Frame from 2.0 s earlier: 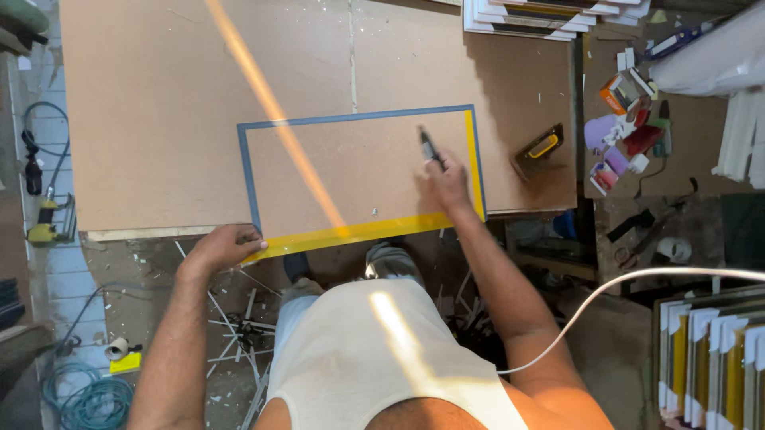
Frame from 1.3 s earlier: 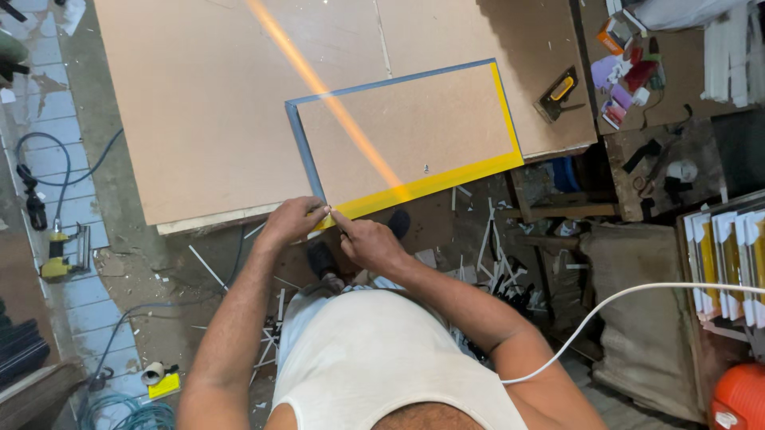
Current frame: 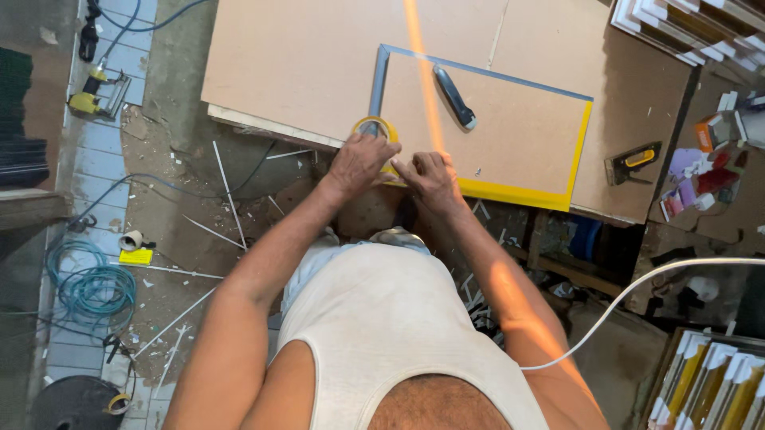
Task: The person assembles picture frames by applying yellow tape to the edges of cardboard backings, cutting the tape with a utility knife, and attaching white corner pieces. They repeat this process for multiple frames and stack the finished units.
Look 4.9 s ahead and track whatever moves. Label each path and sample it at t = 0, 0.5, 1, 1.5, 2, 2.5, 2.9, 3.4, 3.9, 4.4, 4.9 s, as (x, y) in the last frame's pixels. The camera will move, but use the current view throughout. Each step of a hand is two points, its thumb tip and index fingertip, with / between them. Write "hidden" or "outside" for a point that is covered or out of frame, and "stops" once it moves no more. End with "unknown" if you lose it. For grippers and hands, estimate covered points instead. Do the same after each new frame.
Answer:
roll of yellow tape: (374, 136) (401, 148) (412, 155) (408, 157) (444, 170) (425, 171) (370, 198) (372, 188) (370, 188) (372, 198) (366, 190)
black utility knife: (454, 97) (454, 97) (454, 97) (454, 97) (454, 97) (454, 97) (454, 97) (454, 97) (454, 97) (453, 87) (406, 175)
left hand: (393, 179)/(397, 146) (412, 179)/(416, 159) (419, 178)/(430, 157) (415, 178)/(425, 156) (457, 170)/(444, 149) (438, 171)/(419, 152) (384, 187)/(372, 184) (380, 172)/(378, 178) stops
right hand: (406, 181)/(394, 163) (557, 204)/(557, 188) (491, 193)/(485, 178) (582, 207)/(575, 192) (531, 175)/(537, 156) (438, 154)/(443, 150) (408, 54)/(415, 50) (398, 48)/(402, 46) (386, 115)/(399, 54) (434, 117)/(446, 82) (411, 187)/(390, 168)

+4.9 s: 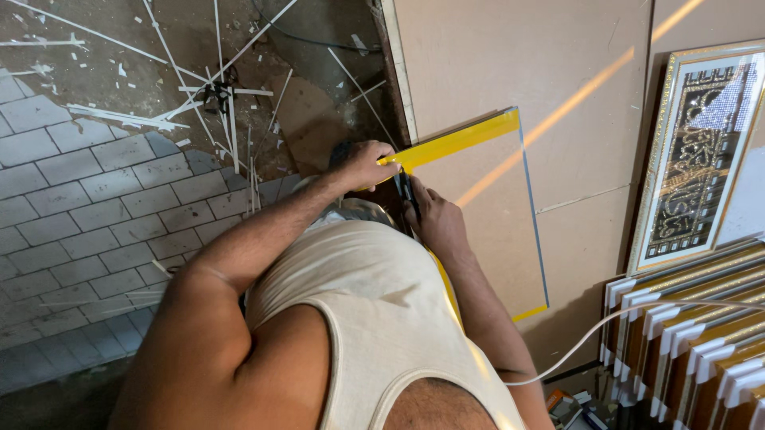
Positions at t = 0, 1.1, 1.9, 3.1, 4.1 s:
roll of yellow tape: (378, 165) (387, 144) (392, 150) (539, 180) (527, 180)
black utility knife: (409, 193) (483, 221) stops
left hand: (399, 166)/(393, 165) (409, 167)/(405, 144) (407, 164)/(404, 137) (540, 197)/(544, 187) (528, 187)/(527, 183)
right hand: (408, 207)/(415, 176) (429, 166)/(425, 151) (392, 193)/(413, 156) (550, 325)/(547, 327) (510, 270)/(551, 270)

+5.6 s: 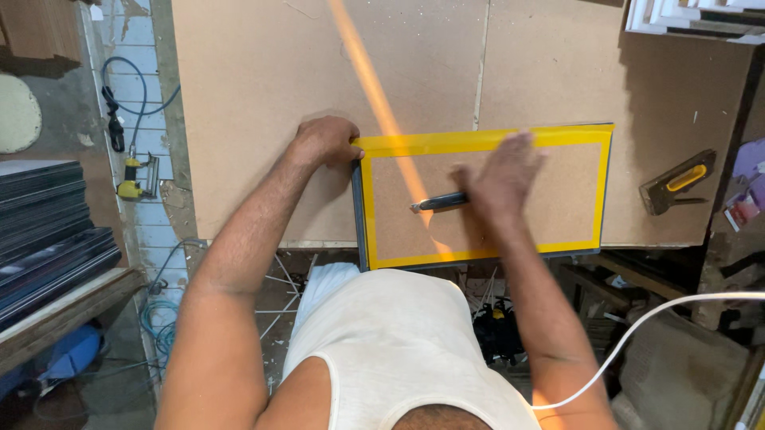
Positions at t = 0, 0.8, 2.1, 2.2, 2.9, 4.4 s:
picture frame with cardboard backing: (480, 195) (480, 195) (480, 195) (480, 195) (480, 195) (514, 199)
black utility knife: (445, 202) (409, 181) (687, 110) stops
left hand: (359, 155)/(353, 151) (352, 153)/(347, 143) (379, 155)/(377, 142) (390, 159)/(388, 148) (401, 145)/(396, 142) (593, 260)/(595, 207)
right hand: (454, 168)/(511, 137) (398, 194)/(409, 184) (392, 178)/(391, 152) (404, 176)/(404, 150) (513, 148)/(514, 137) outside

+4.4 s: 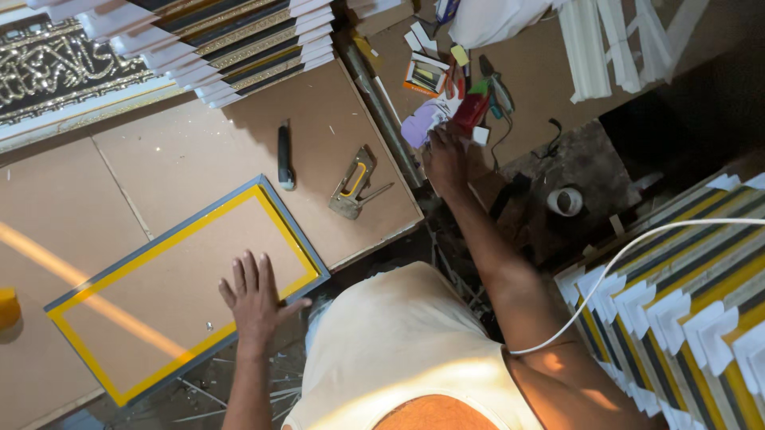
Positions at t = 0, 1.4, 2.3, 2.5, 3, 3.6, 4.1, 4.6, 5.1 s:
picture frame with cardboard backing: (189, 287) (70, 268) (69, 275) (67, 293) (172, 301) (170, 306) (170, 306) (170, 306) (175, 299)
metal staple gun with yellow grip: (354, 183) (354, 183) (354, 183) (354, 183) (354, 183) (354, 183) (326, 219) (303, 227) (314, 205)
white paper corner piece: hidden (202, 171) (194, 181) (205, 206) (256, 248) (240, 230) stops
left hand: (301, 296)/(257, 256) (187, 186)/(151, 162) (188, 201)/(177, 183) (198, 224)/(183, 203) (207, 325)/(192, 293) (286, 241)/(273, 227) (289, 240)/(278, 226) (287, 238)/(278, 225) (119, 387)/(85, 415)
right hand: (421, 149)/(429, 128) (240, 174)/(247, 164) (201, 190)/(209, 173) (205, 216)/(218, 195) (279, 245)/(268, 242) (312, 233)/(295, 207) (316, 231)/(320, 217) (292, 239)/(309, 227) (276, 255)/(258, 243)

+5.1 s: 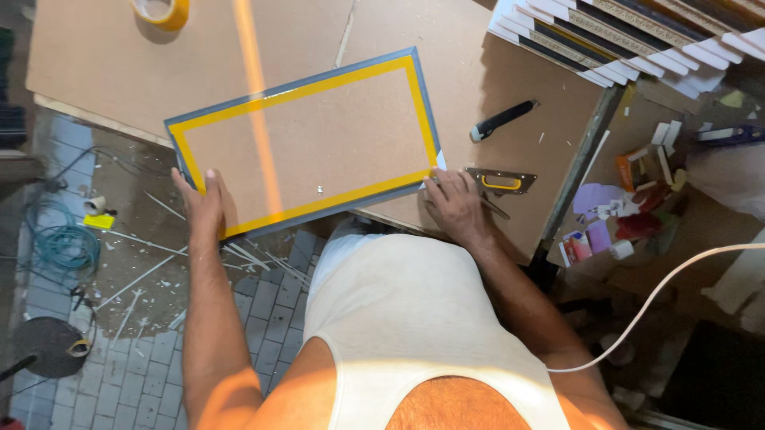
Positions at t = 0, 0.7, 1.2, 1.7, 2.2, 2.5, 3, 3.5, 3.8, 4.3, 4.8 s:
picture frame with cardboard backing: (308, 143) (390, 240) (392, 189) (355, 212) (378, 194) (386, 189) (324, 253) (351, 259) (325, 168) (333, 179) (333, 179)
metal staple gun with yellow grip: (501, 184) (501, 184) (501, 184) (501, 184) (501, 184) (501, 184) (501, 184) (501, 184) (501, 184) (493, 189) (468, 211)
white paper corner piece: hidden hidden hidden (635, 170) (555, 174) (546, 162) (575, 303) (470, 344) (447, 228) (449, 219) (449, 219)
left hand: (214, 170)/(169, 163) (421, 315)/(422, 332) (431, 258)/(402, 279) (529, 255)/(543, 257) (557, 223)/(613, 165) (547, 232)/(591, 213) (525, 312)/(555, 306) (350, 378)/(364, 329) (393, 259)/(405, 229) (446, 226)/(442, 204) (447, 222)/(443, 205)
right hand: (429, 199)/(433, 179) (519, 178)/(541, 162) (589, 203)/(596, 206) (643, 178)/(643, 181) (550, 161)/(585, 144) (538, 154)/(578, 140) (530, 307)/(584, 275) (469, 327)/(483, 333) (456, 233)/(455, 231) (475, 223)/(476, 202) (461, 228)/(478, 223)

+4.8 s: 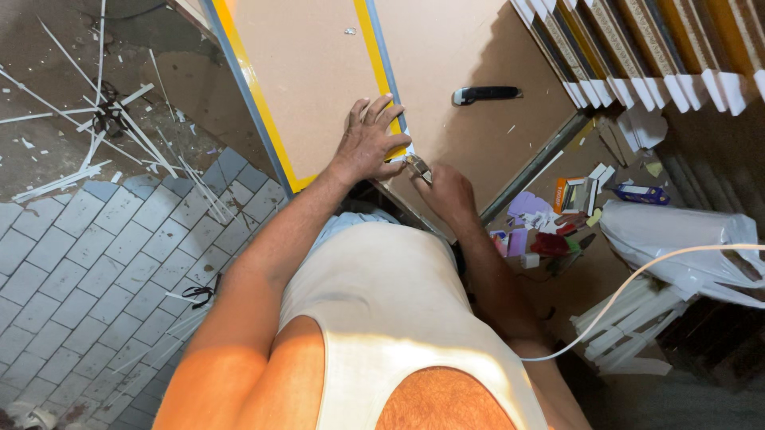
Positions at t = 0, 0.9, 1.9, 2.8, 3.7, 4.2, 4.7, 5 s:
picture frame with cardboard backing: (305, 57) (304, 31) (307, 1) outside outside (267, 21) stops
metal staple gun with yellow grip: (421, 170) (465, 161) (465, 161) (465, 161) (465, 161) (465, 161) (465, 161) (453, 168)
white paper corner piece: hidden hidden hidden (487, 106) (464, 114) (395, 110) (409, 111) (412, 115)
left hand: (401, 166)/(404, 146) (271, 85)/(221, 53) (431, 108)/(410, 90) (496, 101)/(521, 71) (342, 41)/(355, 3) (295, 92)/(314, 69) (396, 124)/(414, 101) (401, 127)/(412, 107)
right hand: (412, 176)/(428, 180) (391, 173)/(393, 152) (531, 211)/(538, 205) (467, 123)/(479, 124) (464, 117)/(473, 116) (396, 122)/(394, 116) (417, 141)/(427, 116) (436, 170)/(457, 154)

